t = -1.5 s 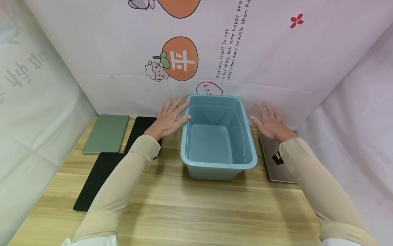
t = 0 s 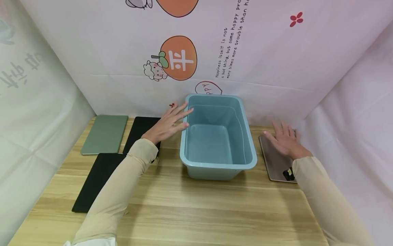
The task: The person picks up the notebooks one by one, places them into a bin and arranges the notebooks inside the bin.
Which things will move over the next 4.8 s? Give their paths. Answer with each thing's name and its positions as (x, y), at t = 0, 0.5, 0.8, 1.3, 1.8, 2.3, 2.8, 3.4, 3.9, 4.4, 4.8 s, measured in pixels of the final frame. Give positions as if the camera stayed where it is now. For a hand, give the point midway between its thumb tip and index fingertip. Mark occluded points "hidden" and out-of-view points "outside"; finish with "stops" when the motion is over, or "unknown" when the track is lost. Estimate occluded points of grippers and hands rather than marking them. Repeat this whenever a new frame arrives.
right hand: (273, 125) (277, 133) (279, 138) (282, 145) (284, 149) (288, 151) (293, 161) (296, 161) (296, 158) (301, 157) (303, 156)

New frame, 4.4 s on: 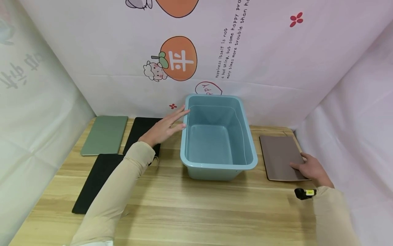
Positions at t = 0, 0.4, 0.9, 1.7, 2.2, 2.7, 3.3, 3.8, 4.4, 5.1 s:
brown notebook: (283, 157) (283, 157) (283, 157) (282, 150) (283, 142) (284, 136) (285, 126) (277, 118) (265, 113) (248, 110)
right hand: (301, 157) (303, 156) (306, 152) (304, 147) (304, 142) (306, 138) (310, 127) (300, 119) (288, 112) (272, 108)

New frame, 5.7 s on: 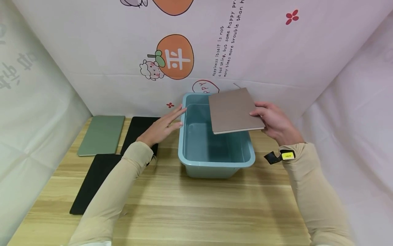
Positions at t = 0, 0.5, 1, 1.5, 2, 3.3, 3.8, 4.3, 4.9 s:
brown notebook: (234, 111) (224, 111) (215, 115) (207, 118) (207, 119) (206, 127) (207, 131) (204, 131) (203, 136)
right hand: (255, 107) (243, 108) (234, 111) (223, 114) (222, 116) (221, 125) (222, 126) (220, 127) (218, 130)

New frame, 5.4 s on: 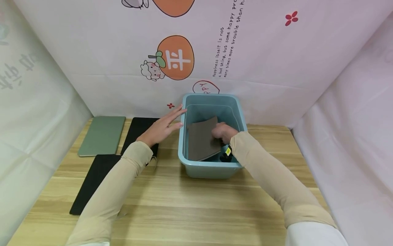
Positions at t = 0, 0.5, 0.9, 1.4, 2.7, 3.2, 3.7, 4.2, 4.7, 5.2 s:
left hand: (188, 117) (187, 116) (187, 116) (187, 117) (185, 110) (180, 104) unknown
right hand: (218, 133) (213, 132) (211, 134) (206, 135) (221, 92) (236, 89) (244, 99) (243, 113) (244, 119) (244, 121)

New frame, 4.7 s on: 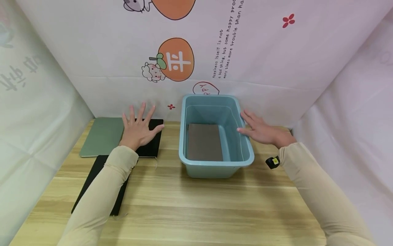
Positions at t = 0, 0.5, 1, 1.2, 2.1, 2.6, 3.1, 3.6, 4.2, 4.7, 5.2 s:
left hand: (162, 116) (160, 120) (156, 122) (153, 123) (147, 136) (144, 139) (142, 139) (141, 140) (140, 138) (134, 131) (132, 129)

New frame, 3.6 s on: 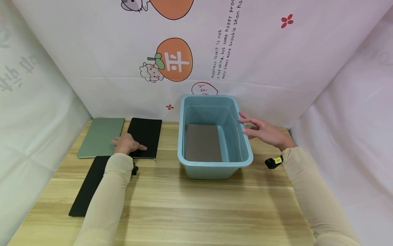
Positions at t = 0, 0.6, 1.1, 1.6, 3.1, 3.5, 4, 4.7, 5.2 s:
black notebook with ribbon: (143, 137) (143, 137) (145, 135) (144, 136) (141, 115) (144, 108) (152, 104) (172, 105) (181, 104)
left hand: (139, 141) (138, 138) (132, 131) (131, 130) (124, 112) (126, 106) (136, 101) (157, 99) (167, 99)

